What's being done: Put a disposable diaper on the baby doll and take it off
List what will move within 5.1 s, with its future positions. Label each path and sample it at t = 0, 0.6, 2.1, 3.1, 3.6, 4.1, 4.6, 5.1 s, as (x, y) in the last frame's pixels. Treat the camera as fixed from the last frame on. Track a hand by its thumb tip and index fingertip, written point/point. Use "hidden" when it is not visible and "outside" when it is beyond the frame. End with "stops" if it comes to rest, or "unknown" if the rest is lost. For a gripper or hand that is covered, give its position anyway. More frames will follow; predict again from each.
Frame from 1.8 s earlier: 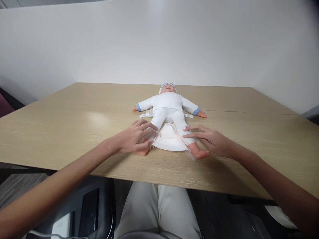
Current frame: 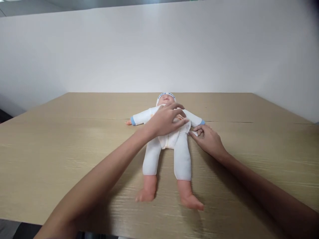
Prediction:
white disposable diaper: (170, 135) (168, 132) (166, 136) (167, 135) (162, 135) (168, 135) stops
left hand: (187, 120)/(185, 120) (187, 131)/(185, 119) (144, 134)/(137, 135) (157, 117)/(153, 120) (153, 123)/(155, 125) (169, 149)/(156, 150) (165, 148)/(156, 151) (163, 146)/(151, 137)
right hand: (190, 133)/(195, 133) (189, 120)/(197, 126) (152, 126)/(152, 125) (158, 119)/(153, 113) (168, 129)/(167, 131) (174, 150)/(178, 153) (171, 156)/(172, 153) (178, 146)/(184, 145)

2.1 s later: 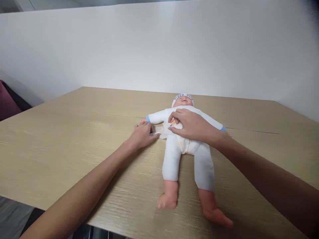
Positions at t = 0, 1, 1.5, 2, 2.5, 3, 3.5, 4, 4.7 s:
left hand: (160, 134)/(153, 134) (177, 118)/(170, 120) (177, 124)/(177, 125) (190, 152)/(175, 152) (186, 150)/(176, 153) (184, 148)/(169, 137) (184, 150)/(170, 142) (184, 149)/(169, 141) (183, 151)/(171, 146)
right hand: (171, 127)/(171, 125) (178, 120)/(172, 112) (194, 132)/(193, 133) (193, 153)/(197, 157) (190, 159)/(192, 156) (200, 150)/(205, 150) (197, 151)/(199, 153) (197, 153)/(198, 153) (197, 153)/(199, 155)

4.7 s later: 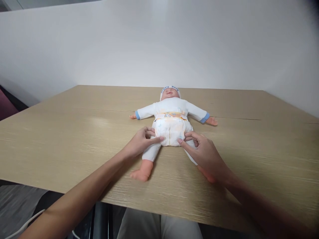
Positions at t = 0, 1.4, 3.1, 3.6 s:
baby doll in white outfit: (171, 113) (171, 113) outside hidden
white disposable diaper: (171, 130) (170, 128) (170, 128) outside
left hand: (166, 137)/(158, 135) (150, 128)/(150, 124) unknown
right hand: (179, 139)/(182, 141) (204, 141)/(205, 135) outside outside

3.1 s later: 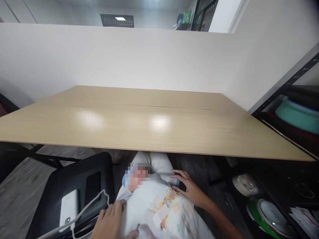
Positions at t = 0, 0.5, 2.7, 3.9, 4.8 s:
baby doll in white outfit: (147, 206) (153, 209) (148, 199) (171, 198) (158, 121)
white disposable diaper: (175, 214) (179, 217) (158, 163) hidden hidden
right hand: (173, 186)/(168, 178) (178, 181)/(176, 181) (175, 180)/(181, 172) (212, 182)/(206, 168) (174, 118)/(177, 118)

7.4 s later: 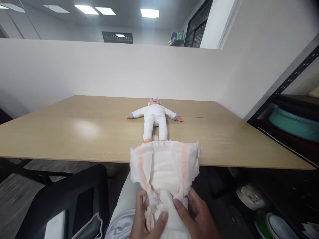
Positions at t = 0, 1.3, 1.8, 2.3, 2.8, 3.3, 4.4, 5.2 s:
baby doll in white outfit: (155, 116) (155, 116) (155, 116) (152, 108) (157, 100) (155, 104) (151, 110) (151, 110)
white disposable diaper: (164, 183) (155, 159) (155, 164) (154, 155) (155, 144) hidden (154, 132) (153, 120)
left hand: (161, 204)/(151, 186) (139, 138)/(148, 127) (159, 143)/(166, 143) (163, 120)/(169, 117) (158, 105)/(160, 104) (157, 109)/(162, 105) (135, 136)/(146, 137) (146, 114)/(146, 116)
right hand: (174, 194)/(171, 188) (149, 170)/(148, 153) (152, 172)/(148, 156) (153, 154)/(149, 142) (150, 127)/(148, 124) unknown

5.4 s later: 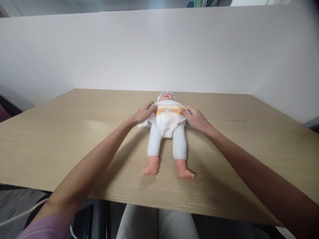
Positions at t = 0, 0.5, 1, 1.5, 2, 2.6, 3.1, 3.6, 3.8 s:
white disposable diaper: (167, 120) (166, 126) (167, 126) (168, 131) (167, 132) (166, 132) (167, 131) (165, 128) (164, 128)
left hand: (159, 107)/(156, 112) (158, 110)/(155, 118) (158, 110)/(154, 116) (184, 121)/(181, 119) (184, 129)/(181, 120) (184, 129)/(181, 116) (182, 129)/(181, 116) (151, 119)/(150, 115) (147, 124)/(145, 122)
right hand: (180, 110)/(178, 113) (178, 113)/(176, 116) (186, 125)/(181, 119) (192, 131)/(196, 132) (189, 134)/(196, 135) (178, 115)/(184, 122) (180, 128)/(175, 117) (181, 129)/(175, 116) (171, 122)/(165, 115)

